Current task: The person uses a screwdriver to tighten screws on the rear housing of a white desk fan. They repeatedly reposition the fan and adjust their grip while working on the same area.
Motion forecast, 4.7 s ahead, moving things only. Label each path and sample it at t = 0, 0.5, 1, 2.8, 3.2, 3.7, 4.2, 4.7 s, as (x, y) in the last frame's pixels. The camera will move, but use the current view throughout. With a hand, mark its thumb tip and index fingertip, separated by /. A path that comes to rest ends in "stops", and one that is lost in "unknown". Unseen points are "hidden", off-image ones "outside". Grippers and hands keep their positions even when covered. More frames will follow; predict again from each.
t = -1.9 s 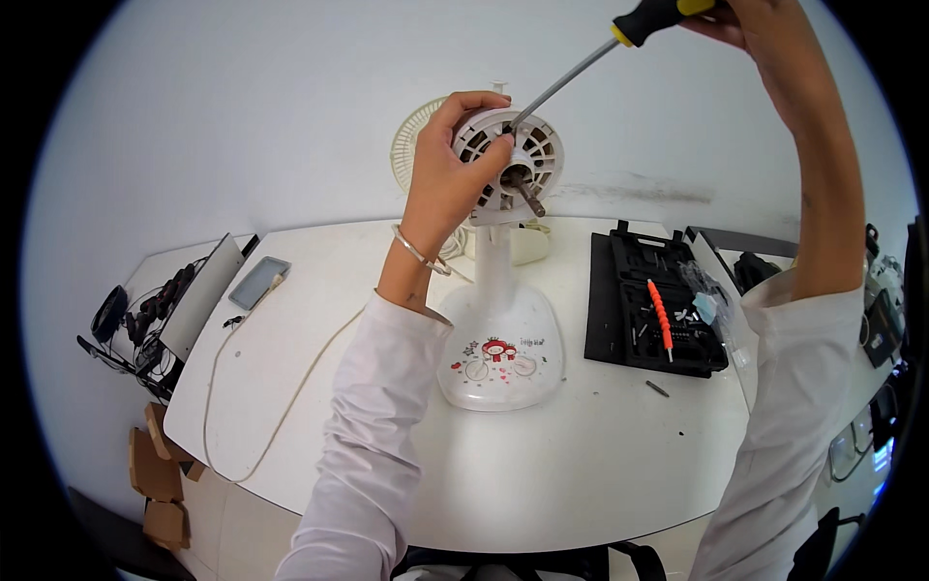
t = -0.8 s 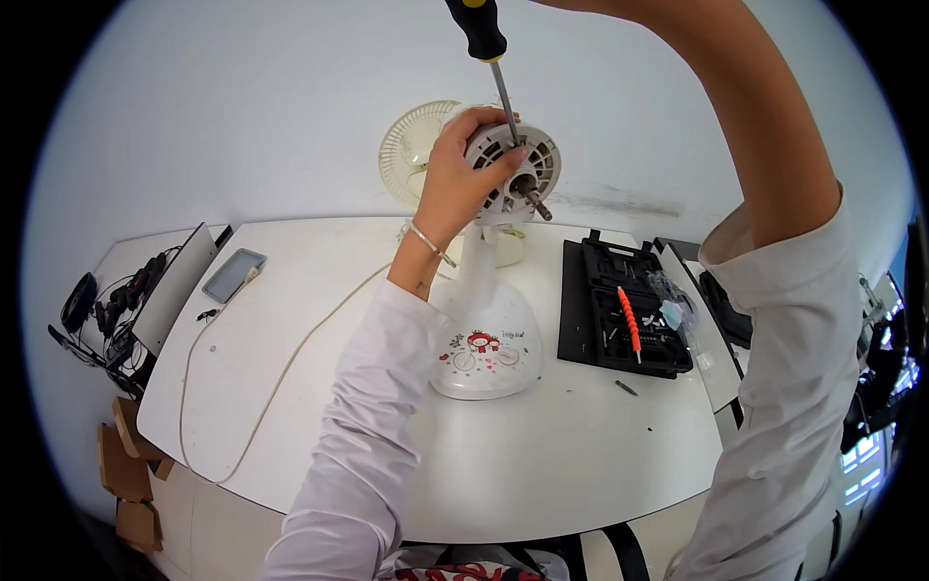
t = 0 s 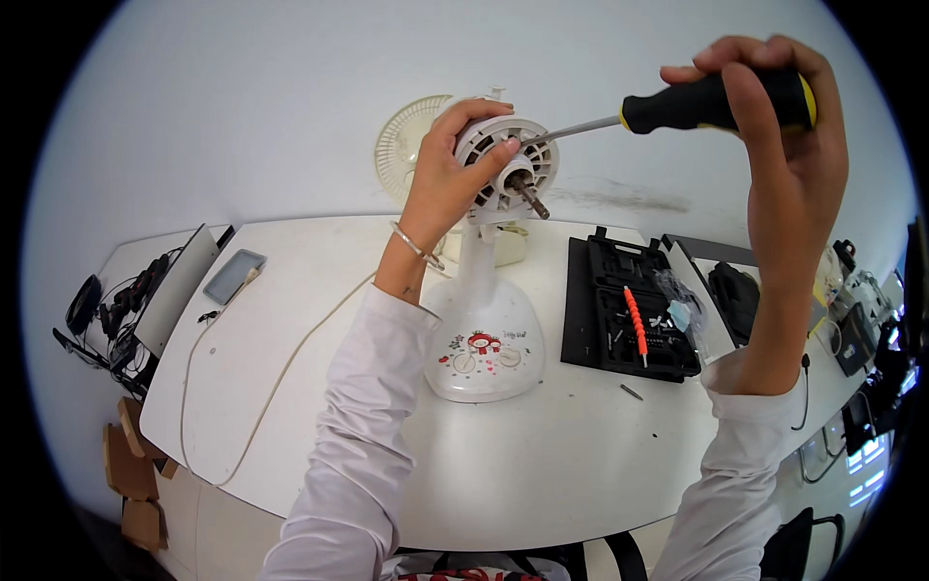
black and yellow screwdriver: (642, 115) (660, 210) (673, 235) (694, 328) (700, 265) (681, 245) (668, 241) (675, 228)
left hand: (518, 146)/(507, 113) (514, 147)/(514, 110) (506, 159)/(520, 135) (376, 361)/(374, 354) (368, 345)/(367, 341) stops
right hand: (741, 79)/(738, 53) (743, 252)/(763, 245) (756, 285)/(754, 271) (777, 349)/(779, 302) (773, 335)/(785, 310) (750, 303)/(766, 291) (744, 298)/(758, 285) (755, 261)/(752, 250)

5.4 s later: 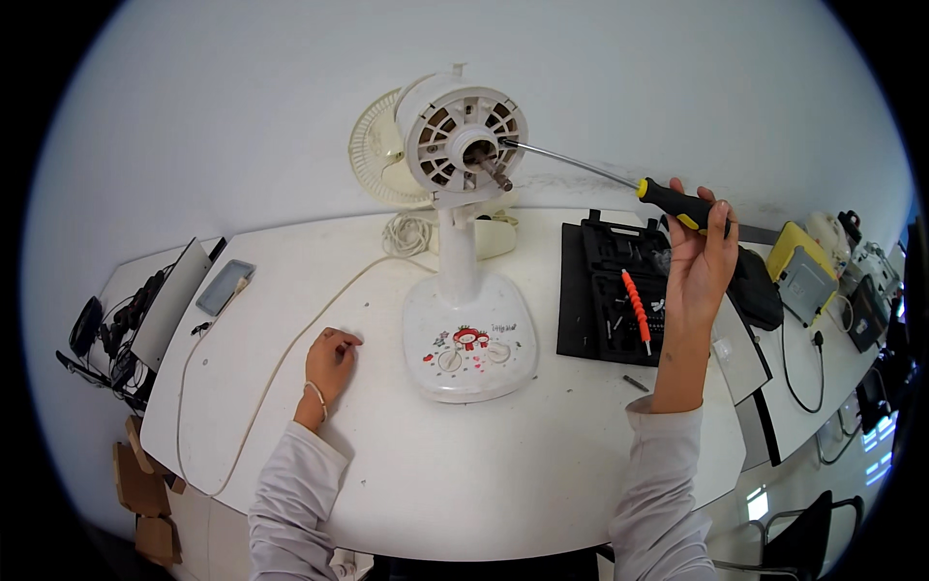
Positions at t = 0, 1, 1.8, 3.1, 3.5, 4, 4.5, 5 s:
black and yellow screwdriver: (652, 192) (602, 224) (615, 213) (609, 209) (594, 236) (640, 223) (658, 252) (608, 268)
left hand: (348, 350)/(357, 344) (351, 350)/(358, 344) (352, 349)/(358, 344) (481, 228)/(445, 198) (474, 230)/(445, 213) (487, 240)/(456, 246) (450, 294)/(431, 270) (641, 339)/(657, 303)
right hand: (729, 206)/(713, 199) (620, 347)/(705, 278) (632, 306)/(706, 265) (636, 288)/(691, 255) (596, 340)/(631, 334) (690, 373)/(770, 360) (716, 390)/(760, 377) (674, 488)/(715, 505)

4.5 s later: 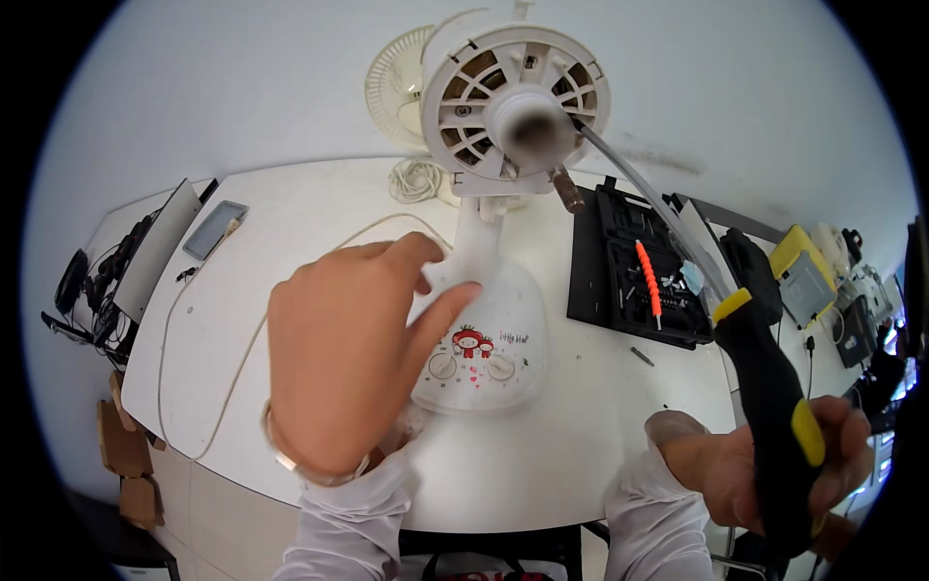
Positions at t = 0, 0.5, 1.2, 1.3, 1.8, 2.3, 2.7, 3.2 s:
black and yellow screwdriver: (739, 322) (695, 361) (673, 372) (667, 376) (681, 371) (682, 384) (682, 384) (697, 380)
left hand: (462, 307)/(440, 272) (705, 464)/(747, 450) (663, 448)/(729, 422) (661, 453)/(727, 423) (668, 469)/(731, 434) (691, 500)/(733, 424) (660, 469)/(734, 426) (678, 467)/(753, 421)
right hand: (747, 511)/(790, 512) outside (585, 580)/outside (614, 572)/outside (605, 558)/outside outside (623, 570)/outside (616, 574)/outside

